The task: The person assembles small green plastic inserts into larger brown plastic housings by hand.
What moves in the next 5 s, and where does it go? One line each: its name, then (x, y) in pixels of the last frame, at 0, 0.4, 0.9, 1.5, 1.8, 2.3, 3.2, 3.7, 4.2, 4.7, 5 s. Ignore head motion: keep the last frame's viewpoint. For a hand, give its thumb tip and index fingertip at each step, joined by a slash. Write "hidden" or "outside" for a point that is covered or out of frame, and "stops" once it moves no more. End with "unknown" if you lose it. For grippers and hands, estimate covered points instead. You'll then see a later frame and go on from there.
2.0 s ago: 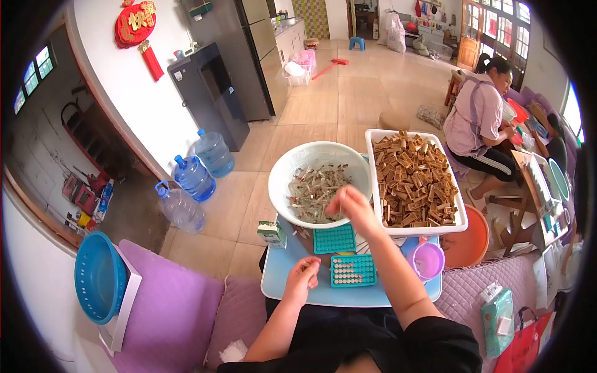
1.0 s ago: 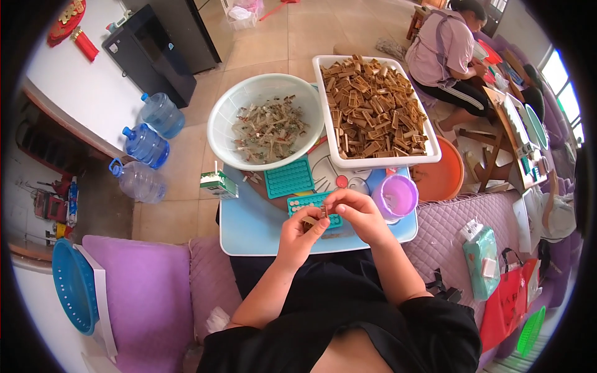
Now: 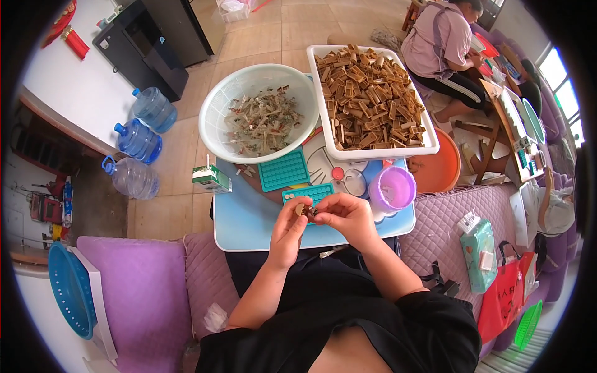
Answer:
brown plastic housing half: (302, 210) (304, 216) (312, 223) (309, 214) (307, 211) (311, 215) (276, 222) (283, 221) (294, 225) (290, 226) (288, 226)
LED wire string with small green insert: (322, 237) (314, 235) (324, 247) hidden hidden hidden (289, 243) (290, 241) (303, 244) (300, 246) (299, 248)
left hand: (304, 216)/(307, 199) (313, 227)/(310, 205) (312, 228)/(315, 211) (295, 210)/(298, 203) (295, 209)/(296, 202) (303, 212)/(303, 205) (268, 217)/(272, 208) (276, 217)/(279, 207) (286, 218)/(289, 209) unknown
right hand: (318, 216)/(318, 207) (317, 220)/(317, 212) (320, 223)/(320, 213) (318, 224)/(319, 198) (317, 224)/(316, 200) (317, 228)/(314, 204) (308, 200)/(305, 194) (305, 204)/(301, 197) (296, 215)/(289, 206) (306, 200)/(299, 188) (304, 200)/(299, 188)

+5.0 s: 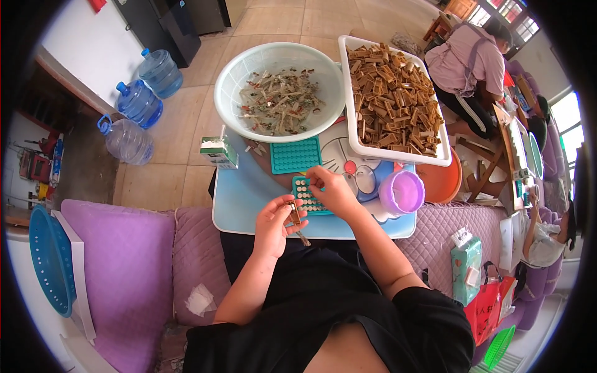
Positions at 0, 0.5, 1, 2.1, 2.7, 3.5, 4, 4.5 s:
brown plastic housing half: (295, 214) (298, 210) (297, 212) (300, 214) (305, 213) (315, 200) stops
LED wire string with small green insert: (303, 238) (303, 236) (308, 226) (310, 232) (314, 231) hidden hidden hidden
brown plastic housing half: hidden hidden hidden hidden (410, 92) (323, 227) (315, 231) (332, 211)
left hand: (287, 207)/(292, 197) (300, 210)/(300, 194) (307, 210)/(302, 190) (292, 216)/(291, 201) (297, 213)/(298, 198) (307, 203)/(304, 185) (306, 208)/(303, 188) (310, 211)/(305, 189)
right hand: (313, 189)/(310, 176) (307, 207)/(308, 200) (311, 204)/(315, 196) (416, 109)/(417, 104) (406, 90)/(410, 85) (332, 233)/(330, 218) (324, 242)/(322, 227) (337, 225)/(337, 210)

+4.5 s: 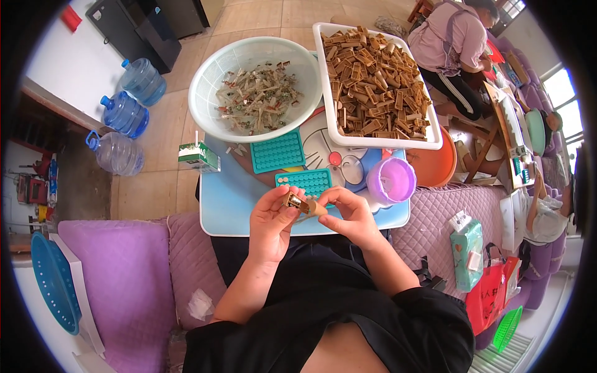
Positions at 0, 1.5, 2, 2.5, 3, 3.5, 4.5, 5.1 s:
brown plastic housing half: (298, 202) (287, 212) (293, 211) (294, 222) (325, 218) (296, 226) (302, 212) (312, 210)
LED wire string with small green insert: hidden hidden hidden (329, 243) (334, 243) (327, 236) (300, 255) (307, 253)
brown plastic housing half: (315, 208) (291, 210) (295, 209) (298, 219) (326, 216) (298, 225) (302, 209) (314, 208)
left hand: (292, 211)/(284, 188) (300, 217)/(297, 199) (306, 215)/(299, 197) (300, 229)/(293, 208) (327, 223)/(329, 209) (309, 229)/(306, 222) (313, 214)/(316, 213) (326, 210)/(327, 203)
right hand: (321, 223)/(320, 207) (305, 224)/(303, 203) (295, 223)/(292, 197) (317, 234)/(310, 213) (321, 226)/(317, 202) (387, 175)/(385, 167) (371, 193)/(375, 188) (335, 209)/(338, 203)

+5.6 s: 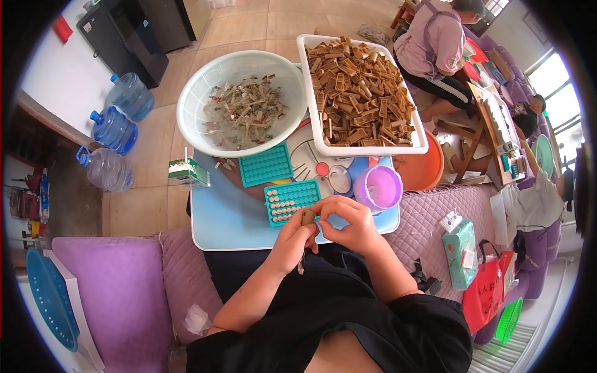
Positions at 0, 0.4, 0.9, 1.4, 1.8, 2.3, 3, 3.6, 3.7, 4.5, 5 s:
brown plastic housing half: (307, 219) (310, 223) (413, 190) hidden hidden hidden hidden hidden hidden hidden hidden
brown plastic housing half: (308, 217) (310, 222) (413, 189) hidden hidden hidden hidden hidden hidden hidden hidden
brown plastic housing half: hidden hidden hidden hidden hidden hidden (262, 221) (245, 219) (235, 212) (284, 227) (289, 227)
LED wire string with small green insert: hidden hidden hidden hidden hidden hidden hidden (268, 91) (270, 107) (308, 237) (308, 247)
left hand: (312, 224)/(320, 216) (316, 228)/(321, 217) (364, 176)/(364, 172) (357, 125)/(355, 121) (330, 164)/(330, 159) (304, 209)/(303, 205) (254, 205)/(255, 199) (248, 214)/(250, 208) (244, 209)/(245, 203) (307, 224)/(305, 218) (313, 218)/(315, 207)
right hand: (323, 221)/(327, 217) (323, 226)/(324, 220) (423, 186)/(421, 183) (435, 157)/(436, 151) (370, 95)/(364, 90) (352, 140)/(341, 131) (259, 127)/(260, 125) (277, 88)/(277, 83) (282, 104)/(277, 97) (320, 212)/(325, 193) (323, 216)/(323, 196)

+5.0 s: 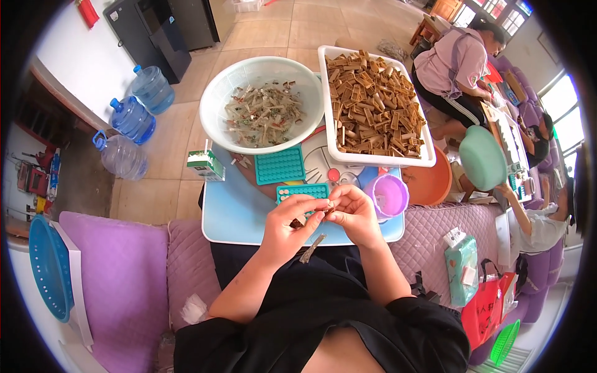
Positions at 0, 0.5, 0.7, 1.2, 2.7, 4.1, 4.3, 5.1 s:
brown plastic housing half: (298, 222) (295, 220) (297, 205) (306, 212) (301, 215) (294, 217) stops
LED wire string with small green insert: (313, 243) (316, 242) (324, 234) (311, 238) hidden (302, 239) (304, 244) (300, 245)
left hand: (321, 215)/(324, 206) (316, 218)/(315, 201) (304, 216)/(308, 194) (309, 222)/(309, 199) (300, 220)/(293, 210) (289, 215)/(289, 205) stops
right hand: (330, 214)/(332, 196) (330, 210)/(335, 199) (324, 212)/(326, 201) (317, 218)/(322, 208) (306, 229)/(304, 206) (300, 215)/(300, 208) (303, 216)/(301, 209) (313, 216)/(315, 204)

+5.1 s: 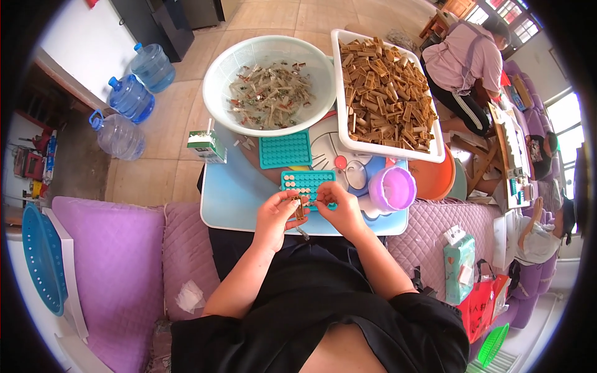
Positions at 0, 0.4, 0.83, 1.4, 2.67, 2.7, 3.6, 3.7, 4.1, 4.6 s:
brown plastic housing half: (299, 209) (303, 206) (310, 208) (314, 209) (308, 193) (308, 193) (307, 197) (308, 199) (315, 202) (322, 207)
LED wire string with small green insert: (304, 234) (305, 235) (309, 223) (323, 226) hidden hidden hidden hidden hidden hidden
brown plastic housing half: hidden hidden hidden hidden (316, 188) (315, 188) (308, 194) (308, 195) (317, 200) (323, 204)
left hand: (295, 201)/(297, 194) (304, 209)/(305, 194) (309, 210)/(311, 193) (303, 208)/(308, 193) (303, 198)/(303, 180) (303, 199)/(303, 180) (313, 204)/(314, 185) (316, 205)/(317, 186) (323, 210)/(322, 190) (326, 212)/(326, 194)
right hand: (319, 204)/(321, 192) (312, 206)/(316, 199) (312, 205)/(321, 197) (320, 202)/(311, 194) (323, 198)/(322, 181) (321, 199)/(320, 182) (312, 209)/(310, 194) (313, 207)/(313, 192) (329, 209)/(329, 180) (321, 213)/(321, 182)

